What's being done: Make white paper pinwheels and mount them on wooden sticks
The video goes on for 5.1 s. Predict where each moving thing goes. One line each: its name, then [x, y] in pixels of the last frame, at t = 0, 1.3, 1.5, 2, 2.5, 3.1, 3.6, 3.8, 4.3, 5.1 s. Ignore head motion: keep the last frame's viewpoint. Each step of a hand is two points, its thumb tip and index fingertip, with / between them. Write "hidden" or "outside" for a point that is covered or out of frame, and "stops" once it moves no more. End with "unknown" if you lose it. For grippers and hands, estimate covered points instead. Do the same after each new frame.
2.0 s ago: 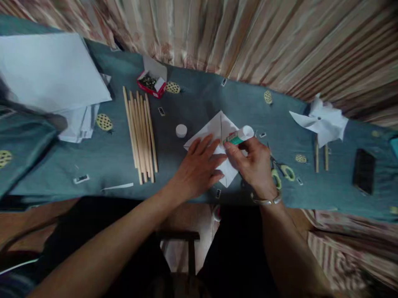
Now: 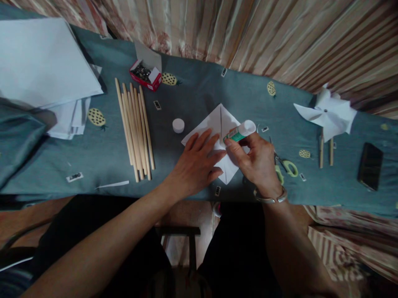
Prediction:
green and white glue tube: [238, 133] [235, 133] [240, 133] [276, 133] [255, 144] [237, 142] [228, 146] [223, 150] [205, 165] [139, 146]
white glue cap: [178, 125] [178, 125] [178, 125] [180, 124] [184, 122] [208, 136] [207, 142] [203, 146] [181, 171] [135, 133]
left hand: [219, 173]/[225, 154] [219, 171]/[226, 153] [220, 172]/[225, 154] [194, 134]/[199, 115] [188, 126]/[184, 110] [216, 143]/[209, 130] [214, 151]/[209, 134] [212, 158]/[207, 140] [202, 183]/[196, 165] [135, 156]/[129, 136]
right hand: [226, 141]/[230, 141] [223, 141]/[227, 141] [228, 142]/[231, 141] [287, 127]/[269, 128] [270, 139]/[257, 139] [252, 147]/[245, 139] [240, 151]/[236, 143] [236, 155]/[229, 147] [220, 178]/[211, 164] [250, 168]/[240, 159]

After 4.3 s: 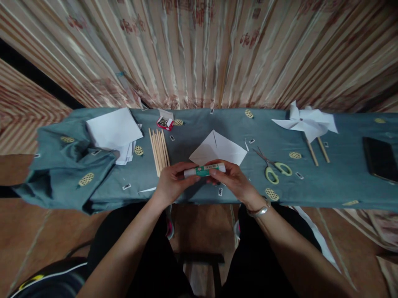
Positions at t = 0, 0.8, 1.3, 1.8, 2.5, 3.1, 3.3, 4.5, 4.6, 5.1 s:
white square paper with diagonal slits (pinwheel sheet): [218, 153] [218, 153] [219, 155] [218, 153] [217, 153] [217, 153] [217, 153] [218, 153] [218, 154] [209, 153]
green and white glue tube: [206, 171] [163, 163] [138, 159] stops
white glue cap: [189, 173] [162, 156] [149, 147] stops
left hand: [201, 177]/[197, 167] [162, 167]/[159, 156] [215, 176]/[218, 172] [214, 167]/[217, 169] [215, 165]/[218, 164] [215, 164]/[217, 164] [215, 164]/[218, 164] [214, 167]/[218, 167] [214, 167]/[217, 167] [198, 158]/[205, 156]
right hand: [210, 170]/[207, 166] [239, 168]/[231, 163] [236, 174]/[225, 166] [227, 170]/[225, 163] [221, 160]/[220, 161] [221, 160]/[221, 162] [221, 160]/[220, 161] [233, 153]/[225, 145] [237, 150]/[232, 140] [236, 158]/[227, 152]

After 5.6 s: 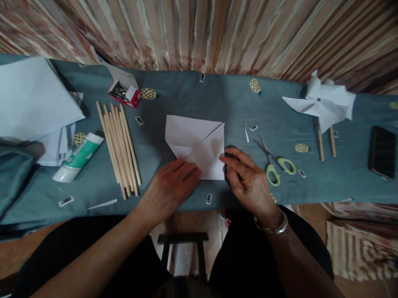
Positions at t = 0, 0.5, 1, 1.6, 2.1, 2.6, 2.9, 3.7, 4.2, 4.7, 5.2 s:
left hand: [198, 180]/[200, 176] [197, 181]/[198, 179] [201, 184]/[199, 179] [198, 180]/[197, 180] [197, 179]/[197, 180] [196, 181]/[206, 169] [193, 179]/[200, 171] [193, 179]/[199, 171] [194, 180]/[198, 172] [194, 179]/[198, 172] [194, 179]/[197, 175]
right hand: [230, 168]/[218, 159] [232, 168]/[219, 158] [219, 170]/[213, 170] [228, 164]/[218, 157] [217, 172]/[210, 166] [207, 159]/[203, 159] [203, 153]/[199, 155] [200, 152]/[196, 156] [200, 152]/[197, 155] [199, 152]/[197, 154] [198, 153]/[190, 153]

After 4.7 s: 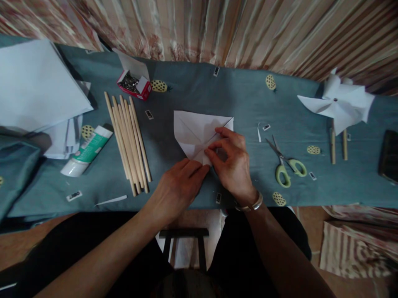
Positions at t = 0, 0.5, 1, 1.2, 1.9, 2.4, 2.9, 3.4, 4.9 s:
white square paper with diagonal slits (pinwheel sheet): [203, 146] [202, 145] [203, 145] [203, 145] [205, 146] [216, 157] [224, 157] [217, 157] [214, 159]
left hand: [205, 177]/[208, 170] [205, 177]/[207, 173] [205, 176]/[207, 176] [206, 176]/[208, 174] [205, 177]/[212, 168] [210, 192]/[222, 183] [200, 168]/[213, 161] [210, 170]/[217, 162] [204, 189]/[207, 188]
right hand: [210, 150]/[208, 152] [210, 151]/[200, 151] [211, 158]/[198, 150] [229, 149]/[215, 134] [230, 136]/[231, 113] [249, 137]/[246, 115] [250, 154]/[246, 137] [250, 162]/[241, 152] [237, 189]/[232, 180]

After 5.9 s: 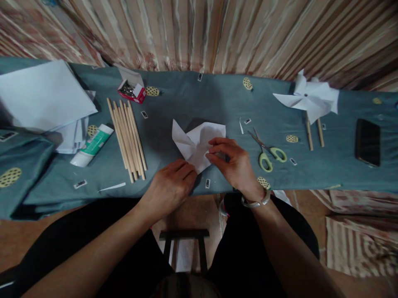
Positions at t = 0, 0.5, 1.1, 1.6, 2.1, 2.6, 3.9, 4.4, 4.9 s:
left hand: [194, 178]/[194, 179] [194, 178]/[194, 178] [192, 178]/[193, 177] [193, 177]/[195, 176] [193, 179]/[197, 173] [195, 182]/[198, 178] [196, 179]/[199, 175] [205, 185]/[205, 185] [198, 173]/[203, 164]
right hand: [208, 155]/[207, 156] [203, 152]/[200, 155] [202, 151]/[199, 154] [201, 151]/[201, 153] [201, 150]/[200, 153] [202, 151]/[200, 151] [206, 161]/[191, 150] [205, 161]/[191, 151] [211, 154]/[197, 147]

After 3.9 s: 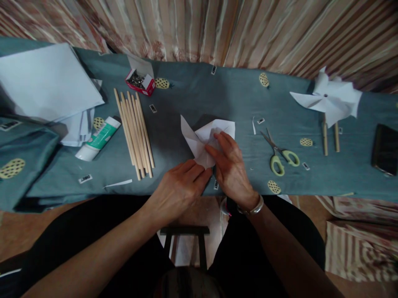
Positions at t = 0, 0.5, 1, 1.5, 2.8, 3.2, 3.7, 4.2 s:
white square paper with diagonal slits (pinwheel sheet): [206, 145] [206, 145] [205, 144] [207, 146] [211, 150] [217, 156] [222, 156] [223, 158]
left hand: [206, 180]/[208, 175] [216, 186]/[215, 187] [208, 173]/[214, 164] [211, 174]/[215, 166] [200, 168]/[205, 169] [202, 162]/[206, 164] [222, 191]/[222, 181] [221, 188]/[221, 184]
right hand: [216, 160]/[201, 149] [215, 161]/[201, 149] [221, 154]/[207, 145] [232, 136]/[226, 120] [239, 143]/[237, 130] [246, 168]/[245, 159] [260, 178]/[252, 171] [256, 180]/[243, 174]

